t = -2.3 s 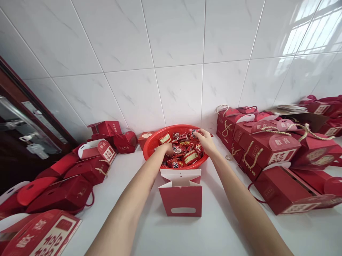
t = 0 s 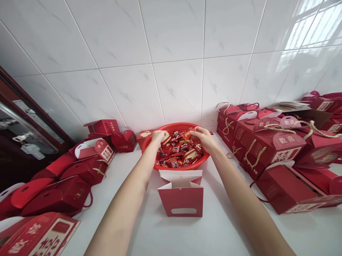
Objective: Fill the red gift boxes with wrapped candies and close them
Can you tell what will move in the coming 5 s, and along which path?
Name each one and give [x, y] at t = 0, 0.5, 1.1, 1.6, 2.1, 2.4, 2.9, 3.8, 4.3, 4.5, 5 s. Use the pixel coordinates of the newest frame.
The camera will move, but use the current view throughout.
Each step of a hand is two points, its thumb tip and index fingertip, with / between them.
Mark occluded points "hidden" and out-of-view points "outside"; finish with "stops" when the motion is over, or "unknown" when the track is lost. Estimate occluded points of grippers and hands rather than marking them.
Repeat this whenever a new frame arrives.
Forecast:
red candy with round white label: hidden hidden hidden [179, 131] [177, 142] [176, 146] [163, 141] [169, 144] [176, 149] [175, 151] [170, 142]
right hand: [188, 132]/[193, 134] [188, 133]/[192, 134] [187, 133]/[192, 134] [189, 134]/[191, 132] [186, 128]/[187, 128] [179, 134]/[182, 132] [179, 135]/[180, 134] [181, 136]/[184, 133] [181, 136]/[184, 132] [181, 138]/[181, 134] [183, 135]/[185, 132]

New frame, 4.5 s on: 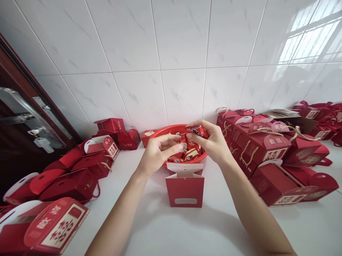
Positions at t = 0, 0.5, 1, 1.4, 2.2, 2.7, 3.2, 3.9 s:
bunch of red wrapped candies: [197, 133] [197, 132] [196, 131] [197, 131] [201, 151] [189, 150] hidden hidden
red candy with round white label: [182, 146] [178, 138] [179, 137] [180, 139] [190, 164] hidden hidden hidden
left hand: [184, 147]/[183, 139] [181, 138]/[177, 137] [176, 135]/[176, 136] [173, 137]/[171, 149] [184, 174]/[185, 168] [183, 178]/[185, 166] stops
right hand: [188, 134]/[188, 131] [190, 132]/[191, 130] [188, 134]/[188, 131] [189, 135]/[189, 132] [198, 156]/[196, 158] [181, 156]/[179, 154] [177, 157]/[184, 157] [184, 161]/[183, 166]

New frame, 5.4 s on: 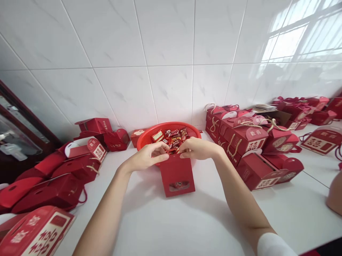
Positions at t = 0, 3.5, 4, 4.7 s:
red gift box with oval window: [177, 174] [294, 148] stops
right hand: [182, 155]/[189, 157] [195, 193]/[189, 193] [199, 188]/[192, 170] [194, 205]/[185, 172]

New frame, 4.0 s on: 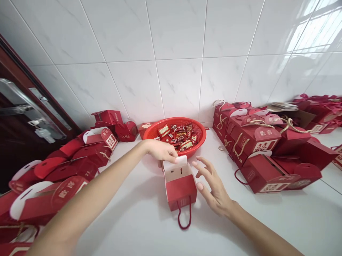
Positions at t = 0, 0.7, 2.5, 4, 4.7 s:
red gift box with rope handles and white interior: [180, 185] [178, 184] [173, 183] stops
left hand: [182, 167]/[170, 167] [171, 166]/[163, 170] [181, 155]/[187, 140] [177, 145]/[183, 144] [181, 135]/[187, 122]
right hand: [197, 182]/[191, 165] [191, 198]/[186, 166] [183, 132]/[185, 130] [188, 127]/[188, 125] [183, 131]/[183, 129]

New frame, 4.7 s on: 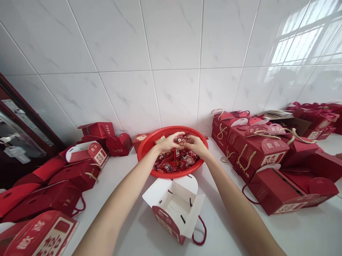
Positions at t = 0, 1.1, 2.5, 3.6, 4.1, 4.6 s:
left hand: [182, 148]/[187, 133] [187, 166]/[194, 159] [182, 160]/[185, 153] [173, 174]/[181, 168] [172, 153]/[175, 149] [174, 175]/[183, 162]
right hand: [184, 144]/[183, 141] [191, 133]/[190, 135] stops

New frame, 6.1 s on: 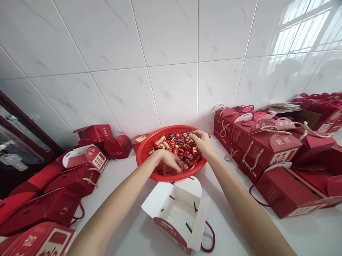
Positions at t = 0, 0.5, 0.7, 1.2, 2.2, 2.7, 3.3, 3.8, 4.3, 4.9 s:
left hand: [176, 179]/[178, 180] [182, 156]/[184, 158] [180, 149]/[186, 148] [187, 163]/[194, 160] [189, 171]/[198, 165] [180, 161]/[189, 151] [176, 142]/[180, 136] [196, 166]/[201, 160] [188, 172]/[193, 169] [179, 147]/[181, 140]

